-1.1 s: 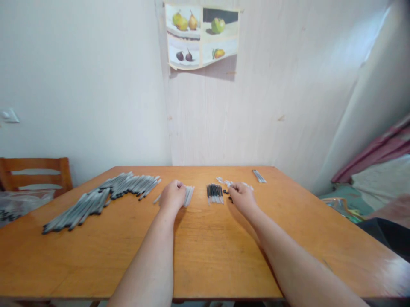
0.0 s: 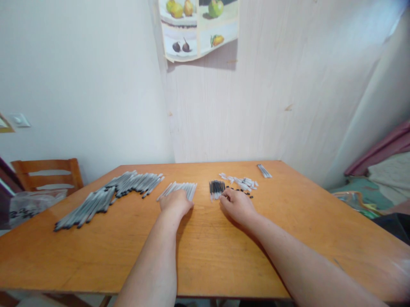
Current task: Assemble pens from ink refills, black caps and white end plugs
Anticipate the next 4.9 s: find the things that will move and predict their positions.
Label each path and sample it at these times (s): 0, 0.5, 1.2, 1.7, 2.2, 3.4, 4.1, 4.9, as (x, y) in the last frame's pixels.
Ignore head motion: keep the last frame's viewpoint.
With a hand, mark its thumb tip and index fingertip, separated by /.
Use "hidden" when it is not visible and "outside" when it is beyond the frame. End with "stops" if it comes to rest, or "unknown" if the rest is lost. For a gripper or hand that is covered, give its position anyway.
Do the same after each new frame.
translucent pen barrel: hidden (191, 192) (194, 189) (213, 194) (215, 196) (221, 185) (209, 191) (213, 192)
left hand: (193, 204)/(186, 204) (190, 204)/(186, 204) (192, 198)/(189, 202) (212, 201)/(206, 206) (209, 193)/(206, 200) (203, 195)/(201, 199) (208, 179)/(208, 184) (212, 180)/(214, 188)
right hand: (223, 198)/(224, 202) (223, 197)/(224, 201) (223, 197)/(224, 201) (228, 196)/(221, 184) (225, 196)/(224, 195) (226, 193)/(226, 196) (213, 198)/(213, 205) (217, 191)/(214, 203)

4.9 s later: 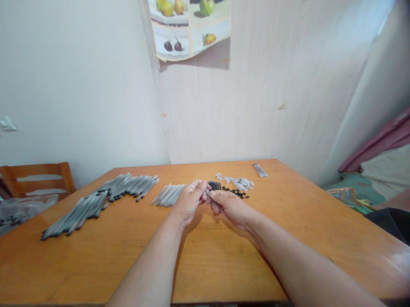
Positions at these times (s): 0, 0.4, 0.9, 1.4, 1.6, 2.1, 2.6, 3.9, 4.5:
translucent pen barrel: (208, 194) (200, 190) (200, 183) (199, 188) (200, 188) (208, 195) (202, 191) (197, 187) (200, 188)
left hand: (206, 181)/(209, 189) (191, 175)/(194, 180) (210, 185)/(208, 189) (189, 174)/(191, 179) (191, 175)/(193, 179) (210, 186)/(212, 192) (195, 177)/(196, 183) (187, 174)/(188, 179) (193, 177)/(194, 182)

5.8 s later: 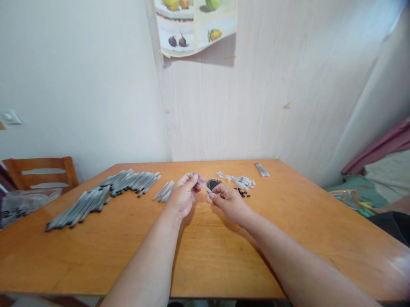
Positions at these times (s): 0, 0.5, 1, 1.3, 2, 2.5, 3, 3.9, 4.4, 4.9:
translucent pen barrel: (202, 185) (204, 185) (204, 184) (200, 182) (191, 182) (192, 182) (192, 183) (202, 185) stops
black ink refill: hidden hidden hidden hidden hidden hidden (222, 190) (215, 180) (232, 171) (232, 174)
left hand: (199, 177)/(199, 178) (207, 181)/(204, 180) (203, 178)/(202, 178) (200, 177)/(199, 177) (193, 175)/(192, 180) (193, 175)/(193, 180) (193, 175)/(193, 181) (203, 180)/(207, 181) (211, 187)/(213, 187) (210, 190)/(212, 191)
right hand: (210, 196)/(213, 198) (211, 196)/(214, 197) (212, 191)/(213, 198) (210, 193)/(213, 200) (228, 196)/(228, 198) (224, 197)/(226, 199) (226, 195)/(228, 197) (225, 182)/(227, 187) (251, 167)/(252, 174) (251, 169)/(252, 175)

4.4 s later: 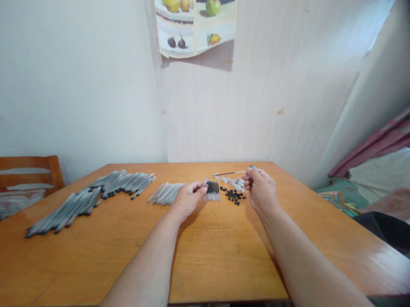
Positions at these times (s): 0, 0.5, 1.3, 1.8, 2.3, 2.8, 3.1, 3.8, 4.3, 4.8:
translucent pen barrel: (199, 188) (200, 190) (208, 198) (207, 204) stops
black ink refill: (230, 173) (230, 176) (226, 184) (212, 198) (209, 201) (207, 202) (207, 202) hidden hidden hidden
small black pen cap: hidden hidden hidden hidden hidden hidden hidden (238, 204) (237, 200) (222, 188)
left hand: (209, 189)/(210, 189) (207, 191)/(209, 192) (215, 200)/(217, 201) (216, 197)/(219, 202) (216, 195)/(218, 199) (216, 195)/(218, 199) (216, 195)/(218, 199) (216, 195)/(217, 201) (216, 196)/(217, 200) (218, 198)/(220, 201)
right hand: (248, 169)/(249, 176) (248, 171)/(249, 177) (236, 175)/(238, 180) (223, 184)/(224, 189) (222, 188)/(219, 192) (224, 190)/(218, 188) (235, 184)/(230, 181) (241, 205)/(245, 206) (241, 200)/(241, 198) (226, 189)/(227, 186)

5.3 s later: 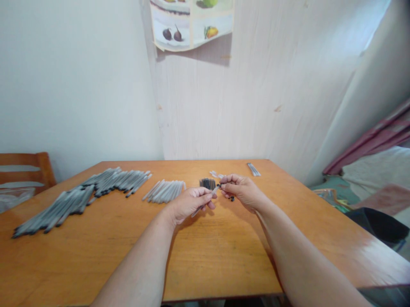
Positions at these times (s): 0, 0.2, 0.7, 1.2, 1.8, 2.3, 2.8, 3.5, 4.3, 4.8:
translucent pen barrel: (206, 201) (205, 201) (206, 201) (205, 202) (206, 200) (209, 199) (214, 196) (217, 194) (214, 195) (214, 196)

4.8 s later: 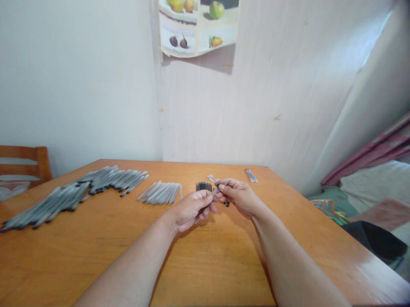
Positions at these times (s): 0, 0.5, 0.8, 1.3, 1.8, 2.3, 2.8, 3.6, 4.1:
right hand: (220, 187)/(217, 186) (220, 187)/(217, 186) (220, 189)/(218, 188) (220, 189)/(222, 192) (221, 189)/(222, 192) (222, 185)/(220, 189) (220, 188)/(223, 193) (220, 188)/(223, 193) (220, 183)/(218, 191)

